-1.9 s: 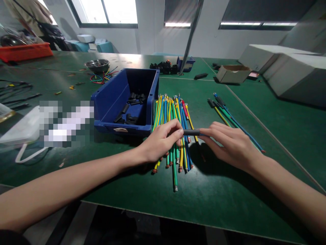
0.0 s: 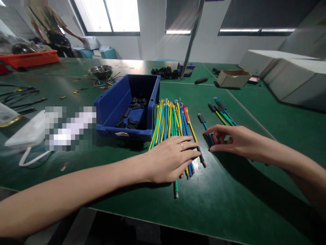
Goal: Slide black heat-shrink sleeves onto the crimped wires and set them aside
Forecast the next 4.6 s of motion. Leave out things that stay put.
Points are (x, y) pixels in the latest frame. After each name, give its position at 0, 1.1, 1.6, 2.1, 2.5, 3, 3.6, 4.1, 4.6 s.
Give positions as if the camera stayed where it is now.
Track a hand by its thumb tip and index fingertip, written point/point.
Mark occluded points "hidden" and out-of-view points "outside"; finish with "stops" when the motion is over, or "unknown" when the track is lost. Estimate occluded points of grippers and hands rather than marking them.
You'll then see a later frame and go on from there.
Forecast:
blue wire with black sleeve: (208, 133) (223, 113) (238, 130) (238, 130) (238, 130) (238, 130) hidden hidden hidden
yellow-green wire with ring terminal: (194, 135) (194, 135) (194, 135) (196, 134) (199, 141) (198, 139) (199, 146) (205, 149) (207, 140)
left hand: (193, 162)/(200, 155) (194, 161)/(199, 159) (193, 158)/(197, 158) (192, 157)/(196, 158) (188, 153)/(195, 156) (143, 120)/(145, 114) (138, 122)/(139, 121) (140, 127)/(137, 128) (142, 120)/(144, 118)
right hand: (208, 147)/(205, 136) (217, 125)/(218, 122) (194, 138)/(186, 125) (196, 136)/(189, 127) (193, 131)/(191, 127) (191, 131)/(191, 121) (192, 134)/(192, 120) (193, 135)/(192, 122) (205, 134)/(193, 123)

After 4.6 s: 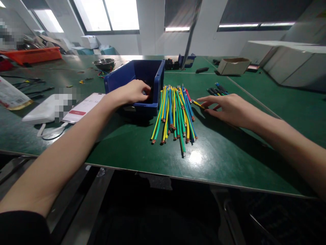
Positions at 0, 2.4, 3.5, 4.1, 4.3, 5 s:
yellow-green wire with ring terminal: (210, 111) (237, 109) (250, 106) (238, 113) (234, 114) (245, 112)
blue plastic bin: (136, 87) (116, 91) (127, 96) stops
left hand: (148, 98)/(149, 100) (115, 120)/(109, 113) (189, 111)/(204, 92) (197, 115)/(195, 113) (195, 111)/(193, 110) (193, 113)/(192, 112)
right hand: (207, 110)/(196, 101) (201, 104)/(197, 100) (213, 102)/(216, 107) (217, 105)/(229, 117) (211, 107)/(225, 120) (214, 102)/(226, 117)

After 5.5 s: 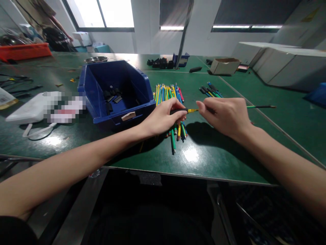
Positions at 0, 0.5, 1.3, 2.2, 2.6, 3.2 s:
yellow-green wire with ring terminal: (228, 108) (230, 105) (223, 107) (218, 101) (220, 102) (219, 95)
black heat-shrink sleeve: (181, 111) (192, 104) (191, 104) (191, 100) (191, 102) (196, 93)
left hand: (187, 113)/(186, 112) (181, 99)/(182, 111) (179, 100)/(182, 110) (182, 95)/(180, 109) (182, 100)/(178, 114) (184, 86)/(179, 104)
right hand: (198, 105)/(210, 116) (203, 99)/(216, 111) (194, 109)/(196, 105) (202, 104)/(196, 101) (203, 103)/(201, 101) (209, 95)/(214, 99)

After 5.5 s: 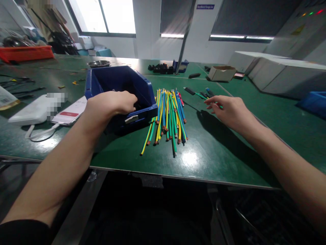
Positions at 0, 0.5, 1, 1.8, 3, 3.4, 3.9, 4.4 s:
black heat-shrink sleeve: (190, 91) (194, 97) (194, 96) hidden hidden hidden hidden hidden
black heat-shrink sleeve: hidden hidden hidden (143, 61) (181, 111) (180, 111) (181, 114) (182, 116)
wire with red-collared terminal: (181, 99) (181, 99) (181, 99) (181, 99) (194, 111) (201, 102) (198, 113) (196, 115)
left hand: (134, 110)/(131, 108) (134, 110)/(132, 108) (133, 110)/(133, 111) (147, 67)/(143, 62) (190, 113)/(188, 118) (187, 112)/(187, 118) (189, 116)/(187, 118) (190, 121)/(190, 120)
right hand: (211, 106)/(204, 104) (209, 109)/(202, 109) (212, 109)/(204, 107) (199, 108)/(193, 102) (195, 113)/(194, 115) (202, 106)/(196, 105) (196, 117)/(192, 114) (196, 120)/(190, 116)

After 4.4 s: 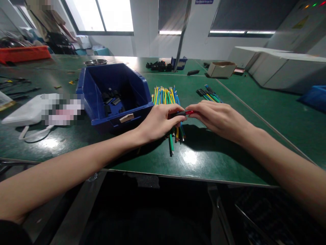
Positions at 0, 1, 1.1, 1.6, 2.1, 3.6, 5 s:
black heat-shrink sleeve: (179, 114) (187, 107) (188, 107) (189, 104) (187, 104) (189, 107) (185, 112)
wire with red-collared terminal: (193, 112) (198, 107) (199, 107) (200, 105) (200, 106) (199, 107) (193, 113)
left hand: (186, 118)/(187, 118) (183, 107)/(176, 116) (184, 107)/(177, 117) (183, 103)/(178, 113) (181, 101)/(176, 112) (186, 107)/(179, 117) (181, 112)/(175, 121)
right hand: (193, 117)/(187, 113) (194, 113)/(190, 108) (195, 113)/(191, 108) (195, 110)/(190, 104) (191, 110)/(195, 107) (197, 111)/(193, 106) (189, 116)/(181, 108)

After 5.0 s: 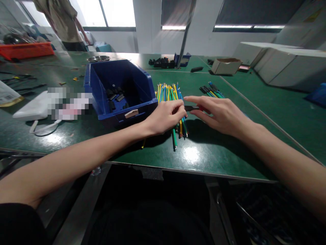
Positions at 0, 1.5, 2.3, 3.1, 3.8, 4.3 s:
left hand: (185, 107)/(179, 117) (184, 99)/(180, 110) (184, 97)/(179, 108) (184, 97)/(178, 110) (184, 96)/(177, 108) (187, 99)/(179, 110)
right hand: (193, 112)/(185, 104) (193, 113)/(180, 100) (194, 108)/(184, 103) (196, 109)/(183, 103) (193, 107)/(193, 108) (195, 109)/(192, 109)

